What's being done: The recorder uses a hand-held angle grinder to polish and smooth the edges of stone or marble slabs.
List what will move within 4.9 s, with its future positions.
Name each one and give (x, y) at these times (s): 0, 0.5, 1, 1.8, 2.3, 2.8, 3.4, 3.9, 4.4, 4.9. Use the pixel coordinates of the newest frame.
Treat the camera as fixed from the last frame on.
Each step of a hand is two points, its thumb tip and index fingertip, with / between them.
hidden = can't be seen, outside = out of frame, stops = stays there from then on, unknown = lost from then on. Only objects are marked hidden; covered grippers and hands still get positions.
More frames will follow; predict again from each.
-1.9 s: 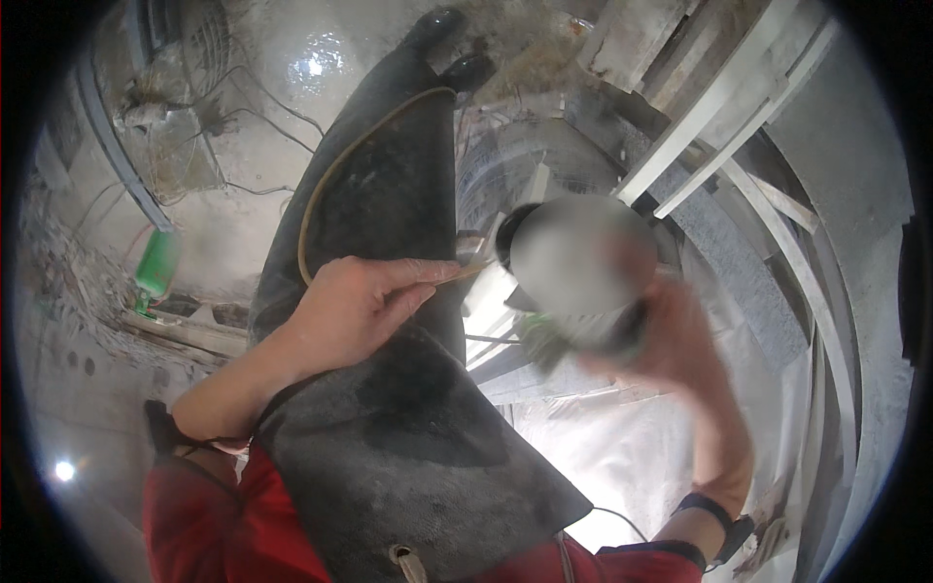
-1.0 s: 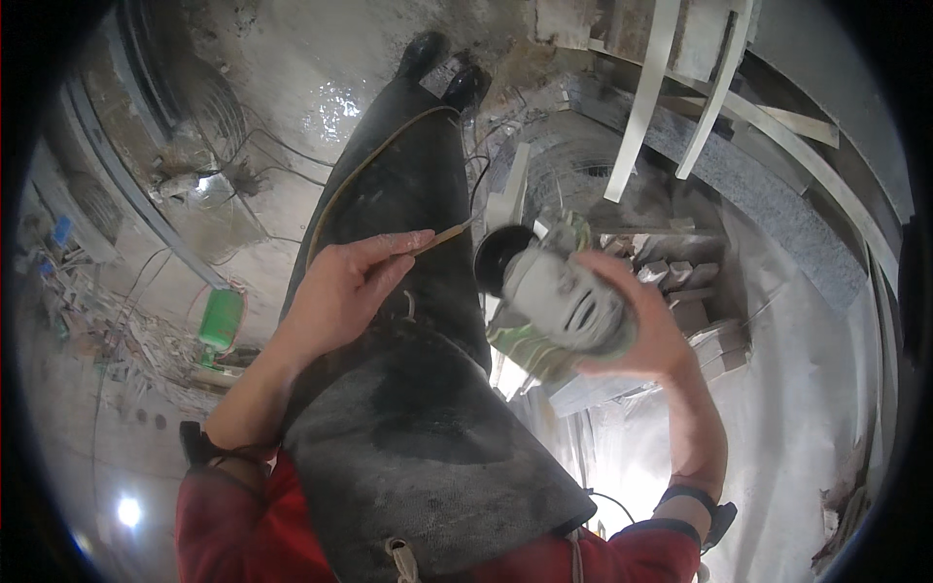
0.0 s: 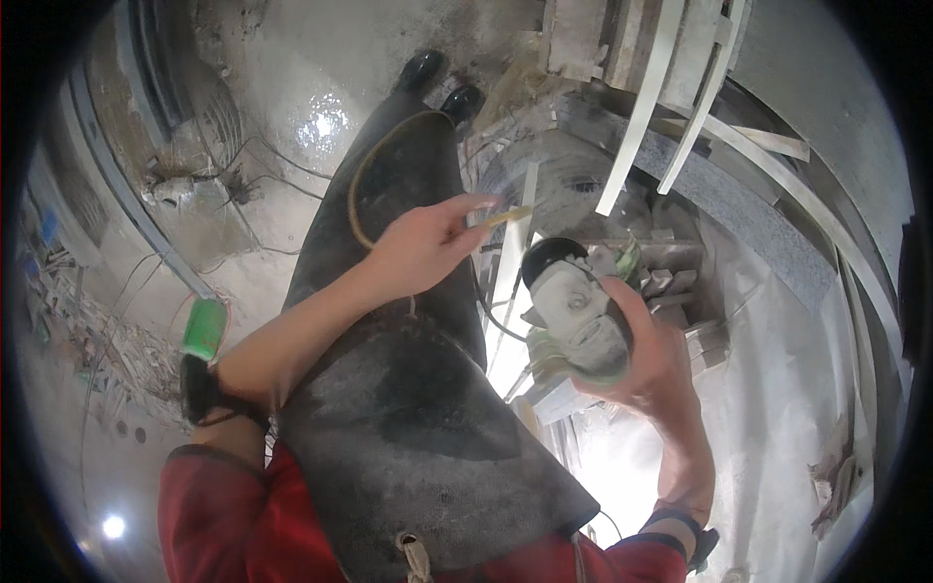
angle grinder with camouflage splash guard: (576, 313) (548, 309) (586, 216) (582, 210) (662, 340) (354, 326) (402, 245) (438, 153) (445, 197) (406, 271)
thin yellow water hose: (496, 219) (440, 212) (463, 275) (463, 260) (508, 193) (551, 146) (545, 253) (559, 257) (555, 262) (550, 262)
left hand: (482, 242)/(486, 206) (430, 232)/(423, 219) (439, 286)/(445, 276) (436, 269)/(435, 258) (495, 209)/(508, 180) (555, 138)/(554, 108) (551, 249)/(537, 226) (567, 254)/(552, 236) (565, 252)/(550, 245) (559, 252)/(544, 245)
right hand: (573, 373)/(604, 284) (564, 365)/(565, 289) (583, 264)/(599, 169) (577, 231)/(587, 185) (680, 370)/(667, 318) (334, 349)/(371, 327) (356, 230)/(399, 254) (403, 163)/(436, 176) (413, 198)/(441, 221) (387, 242)/(414, 300)

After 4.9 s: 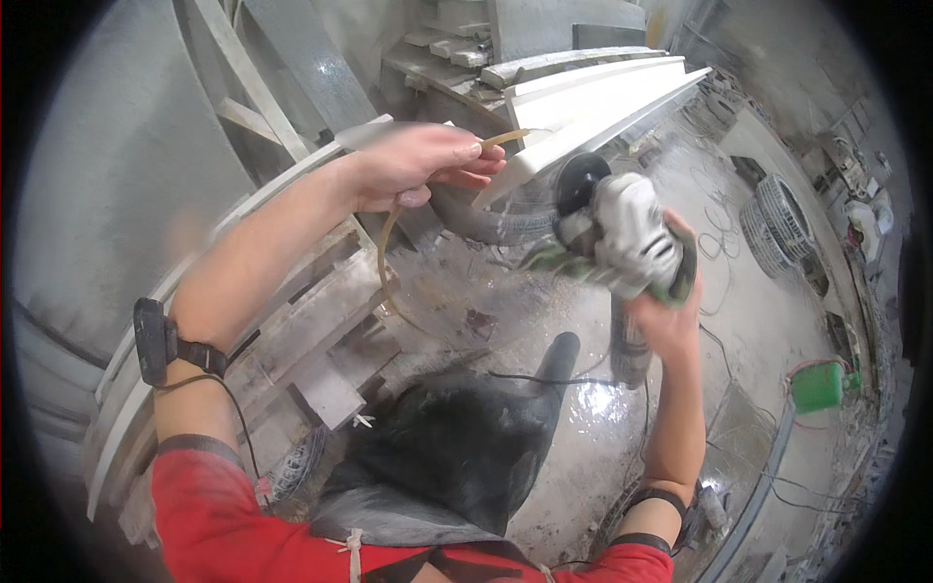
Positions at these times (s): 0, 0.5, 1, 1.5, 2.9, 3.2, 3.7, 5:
angle grinder with camouflage splash guard: (627, 240) (531, 273) (536, 232) (516, 257) (675, 195) (656, 218) (660, 166) (578, 232)
thin yellow water hose: (499, 140) (513, 148) (370, 248) (359, 264) (480, 177) (461, 175) (507, 206) (666, 334)
left hand: (481, 144)/(496, 158) (496, 154)/(510, 165) (464, 166)/(479, 179) (448, 175)/(465, 183) (456, 185)/(473, 191) (446, 182)/(458, 180) (507, 208)/(504, 208) (541, 214)/(505, 216)
right hand: (616, 281)/(646, 211) (562, 347)/(549, 242) (533, 293)/(566, 188) (518, 322)/(540, 221) (673, 202)/(669, 185) (663, 268)/(670, 174) (653, 182)/(656, 153) (633, 298)/(585, 200)

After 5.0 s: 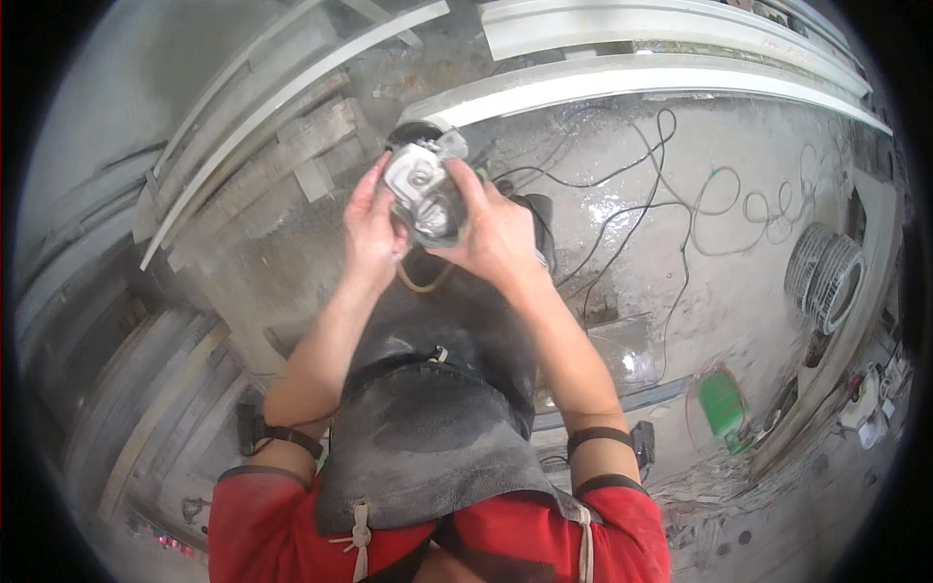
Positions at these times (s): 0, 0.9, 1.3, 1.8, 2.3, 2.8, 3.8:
angle grinder with camouflage splash guard: (426, 189) (605, 128) (746, 137) (616, 138) (529, 162) (746, 143) (797, 135)
thin yellow water hose: (413, 284) hidden hidden hidden hidden hidden (754, 145)
left hand: (392, 179)/(391, 153) (631, 167)/(568, 105) (767, 170)/(720, 94) (645, 177)/(584, 122) (564, 206)/(496, 136) (764, 182)/(729, 108) (817, 161)/(778, 101)
right hand: (433, 247)/(458, 162) (590, 183)/(632, 111) (732, 152)/(759, 128) (609, 189)/(642, 112) (531, 217)/(549, 146) (726, 158)/(757, 137) (789, 151)/(796, 134)

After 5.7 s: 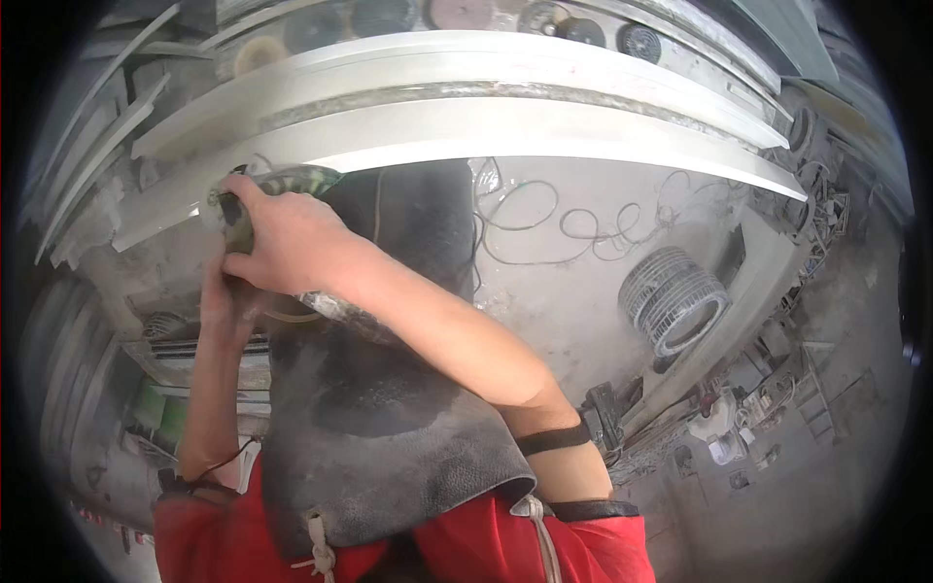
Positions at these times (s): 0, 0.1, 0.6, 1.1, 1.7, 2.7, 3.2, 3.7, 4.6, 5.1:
angle grinder with camouflage splash guard: (255, 219) (354, 192) (457, 162) (685, 187) (612, 168) (513, 193) (713, 198) (641, 186) (691, 196) (570, 176)
thin yellow water hose: (284, 316) (376, 300) (466, 283) (625, 242) (613, 256) (647, 252) (657, 251) hidden hidden hidden
left hand: (237, 229)/(263, 215) (360, 220)/(377, 209) (471, 203)/(468, 189) (703, 177)/(659, 151) (616, 170)/(600, 164) (531, 228)/(503, 165) (724, 227)/(717, 166) (638, 217)/(659, 163) (703, 227)/(685, 173) (572, 208)/(542, 172)
right hand: (251, 264)/(258, 185) (349, 240)/(369, 157) (460, 206)/(476, 131) (687, 185)/(686, 156) (626, 197)/(616, 133) (515, 230)/(533, 168) (696, 205)/(701, 189) (617, 202)/(649, 173) (686, 215)/(702, 191) (581, 226)/(594, 180)

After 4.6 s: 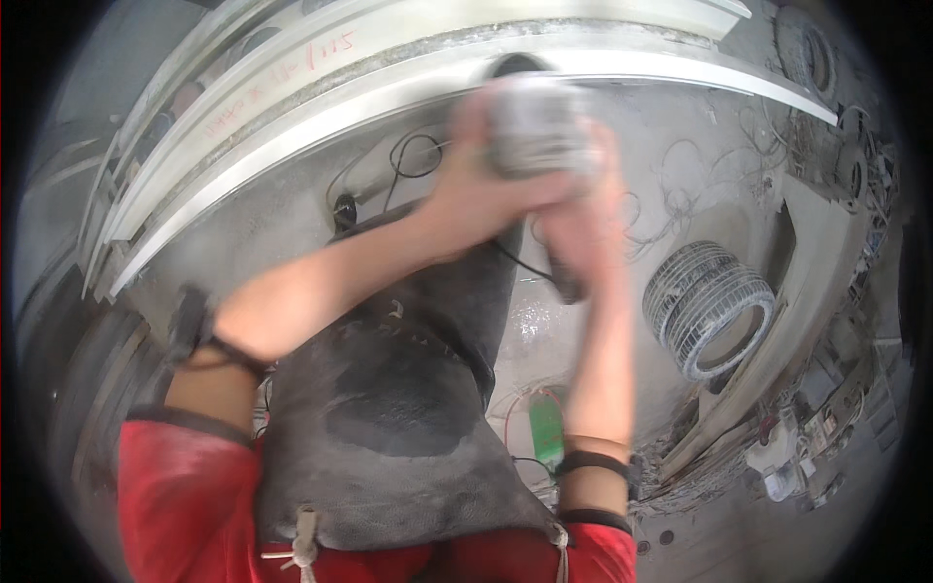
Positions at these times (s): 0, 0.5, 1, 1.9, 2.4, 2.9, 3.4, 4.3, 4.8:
angle grinder with camouflage splash guard: (536, 134) (282, 186) (742, 146) (360, 196) (300, 223) (156, 295) (377, 117) (541, 198) (377, 154)
thin yellow water hose: hidden hidden (638, 212) (267, 292) hidden hidden hidden (466, 163) (360, 298)
left hand: (572, 186)/(527, 100) (298, 221)/(289, 188) (767, 183)/(708, 93) (415, 365)/(446, 271) (460, 328)/(472, 245) (174, 456)/(252, 228) (424, 277)/(481, 232) (467, 192)/(470, 137) (414, 207)/(370, 134)
right hand: (538, 173)/(564, 117) (305, 242)/(316, 176) (716, 167)/(723, 148) (318, 309)/(392, 152) (368, 352)/(248, 344) (156, 445)/(232, 368) (500, 349)/(569, 367) (489, 238)/(594, 178) (399, 216)/(411, 123)

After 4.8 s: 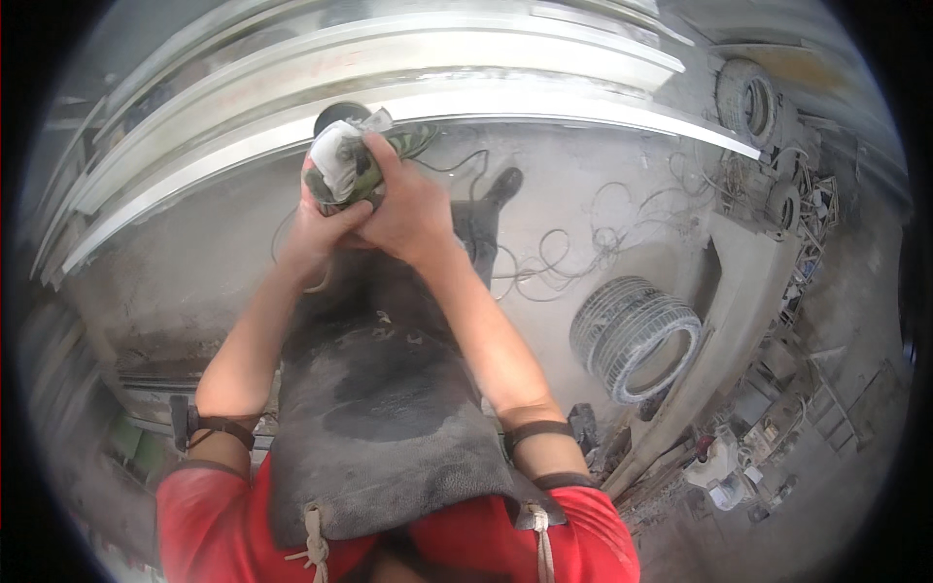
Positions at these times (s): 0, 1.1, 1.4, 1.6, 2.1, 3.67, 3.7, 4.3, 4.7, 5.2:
angle grinder with camouflage splash guard: (344, 160) (562, 149) (685, 167) (540, 137) (624, 160) (555, 147) (565, 143) (755, 189) (664, 150) (754, 174)
thin yellow water hose: (316, 284) (499, 246) (636, 232) hidden hidden hidden hidden (730, 222) (634, 228) (717, 210)
left hand: (373, 204)/(338, 144) (585, 190)/(540, 127) (701, 199)/(666, 131) (561, 183)/(527, 118) (636, 194)/(617, 125) (567, 180)/(548, 173) (571, 178)/(552, 171) (733, 184)/(727, 167) (649, 145)/(641, 124) (732, 164)/(720, 152)
right hand: (354, 217)/(375, 137) (555, 187)/(589, 140) (675, 179)/(684, 171) (523, 176)/(568, 130) (616, 178)/(624, 163) (573, 191)/(585, 138) (577, 191)/(590, 137) (754, 191)/(758, 192) (662, 177)/(684, 145) (750, 180)/(754, 172)

